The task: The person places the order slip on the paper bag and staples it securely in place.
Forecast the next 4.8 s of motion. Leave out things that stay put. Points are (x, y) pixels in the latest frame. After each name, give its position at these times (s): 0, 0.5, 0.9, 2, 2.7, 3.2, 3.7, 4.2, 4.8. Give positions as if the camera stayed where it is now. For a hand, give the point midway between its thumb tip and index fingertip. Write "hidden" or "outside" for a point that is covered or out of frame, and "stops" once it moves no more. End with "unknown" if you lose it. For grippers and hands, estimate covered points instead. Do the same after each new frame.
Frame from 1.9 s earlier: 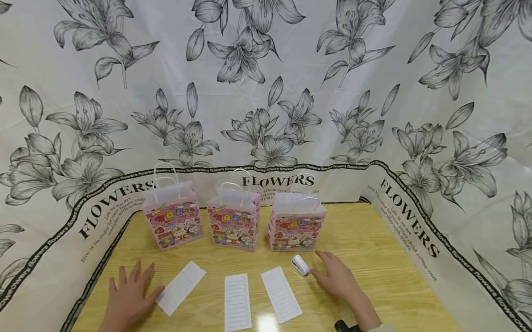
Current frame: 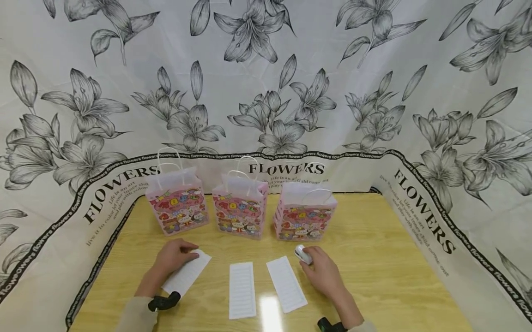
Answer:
white paper order slip: (187, 274) (182, 274) (180, 256) (172, 198) (176, 205) (177, 205) (172, 217) (171, 222) (177, 225)
pink cartoon paper bag: (178, 205) (178, 205) (178, 205) (178, 205) (178, 205) (183, 208) (180, 216) (177, 222) (178, 229)
left hand: (208, 250) (200, 247) (190, 234) (176, 193) (176, 194) (177, 192) (173, 201) (168, 196) (172, 209)
right hand: (310, 255) (309, 256) (301, 259) (246, 260) (203, 194) (196, 182) (189, 186) (189, 196) (191, 202)

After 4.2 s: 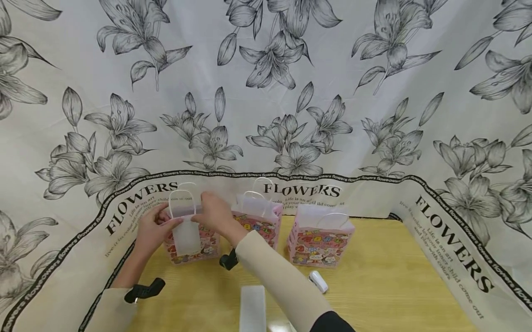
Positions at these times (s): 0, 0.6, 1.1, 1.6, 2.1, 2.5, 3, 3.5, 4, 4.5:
left hand: (185, 210) (188, 223) stops
right hand: (205, 211) (207, 217) (207, 215) (206, 209) (231, 234) (283, 262) (332, 272) (332, 278) (328, 281) (325, 270)

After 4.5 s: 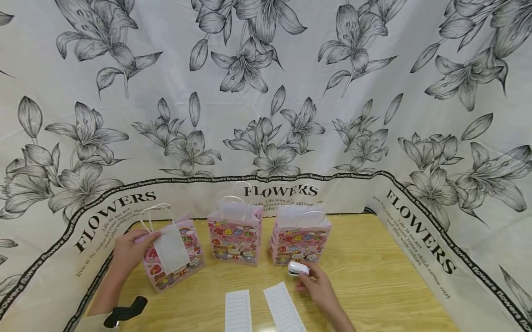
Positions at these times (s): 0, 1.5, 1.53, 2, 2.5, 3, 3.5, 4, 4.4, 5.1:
small white stapler: (298, 269) (213, 273) (211, 272) (183, 239) (165, 225) (163, 228) stops
right hand: (307, 267) (218, 274) (216, 272) (189, 240) (172, 223) (171, 228) (172, 235) stops

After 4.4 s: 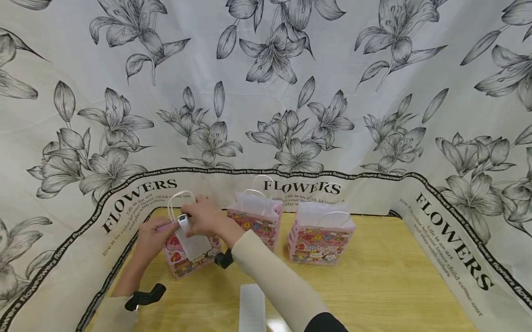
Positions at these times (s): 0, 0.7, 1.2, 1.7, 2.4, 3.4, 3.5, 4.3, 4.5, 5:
small white stapler: (184, 224) (184, 221) (183, 222) (182, 223) (184, 226) (190, 220) (196, 219) (251, 253) (267, 258) (306, 270)
left hand: (188, 223) (192, 220) (195, 224) (197, 227) (197, 231) (196, 227) (197, 227) (190, 220) (179, 223) (179, 251)
right hand: (192, 225) (193, 225) (195, 228) (195, 231) (199, 234) (197, 217) (202, 216) (252, 247) (268, 250) (304, 263)

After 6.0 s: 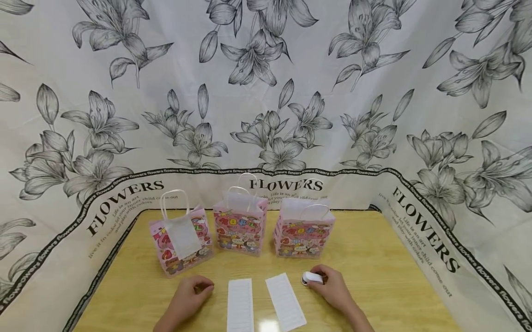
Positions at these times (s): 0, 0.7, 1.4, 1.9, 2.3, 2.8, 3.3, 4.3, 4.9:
white paper order slip: (240, 306) (240, 306) (239, 304) (245, 298) (233, 274) (229, 245) (238, 235) (247, 239) (250, 236)
pink cartoon paper bag: (240, 226) (240, 226) (240, 226) (240, 226) (240, 226) (241, 228) (250, 235) (250, 241) (250, 241)
left hand: (223, 284) (242, 281) (244, 282) (241, 277) (236, 256) (233, 232) (242, 222) (250, 220) (247, 220)
right hand: (315, 276) (314, 274) (304, 261) (275, 228) (268, 218) (266, 219) (277, 219) (265, 215) (266, 218)

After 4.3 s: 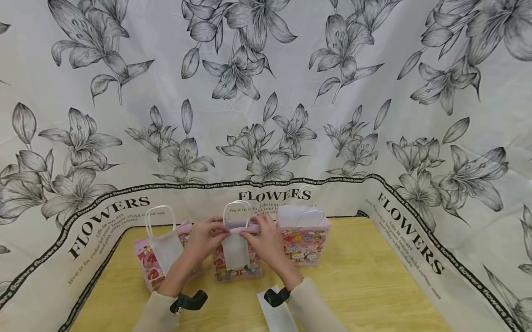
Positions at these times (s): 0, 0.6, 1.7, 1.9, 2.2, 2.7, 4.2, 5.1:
small white stapler: (306, 292) (306, 292) (306, 292) (306, 292) (306, 292) (306, 292) (304, 284) (294, 271)
right hand: (253, 225) (254, 228) (255, 226) (256, 224) (259, 220) (287, 251) (309, 281) (297, 259)

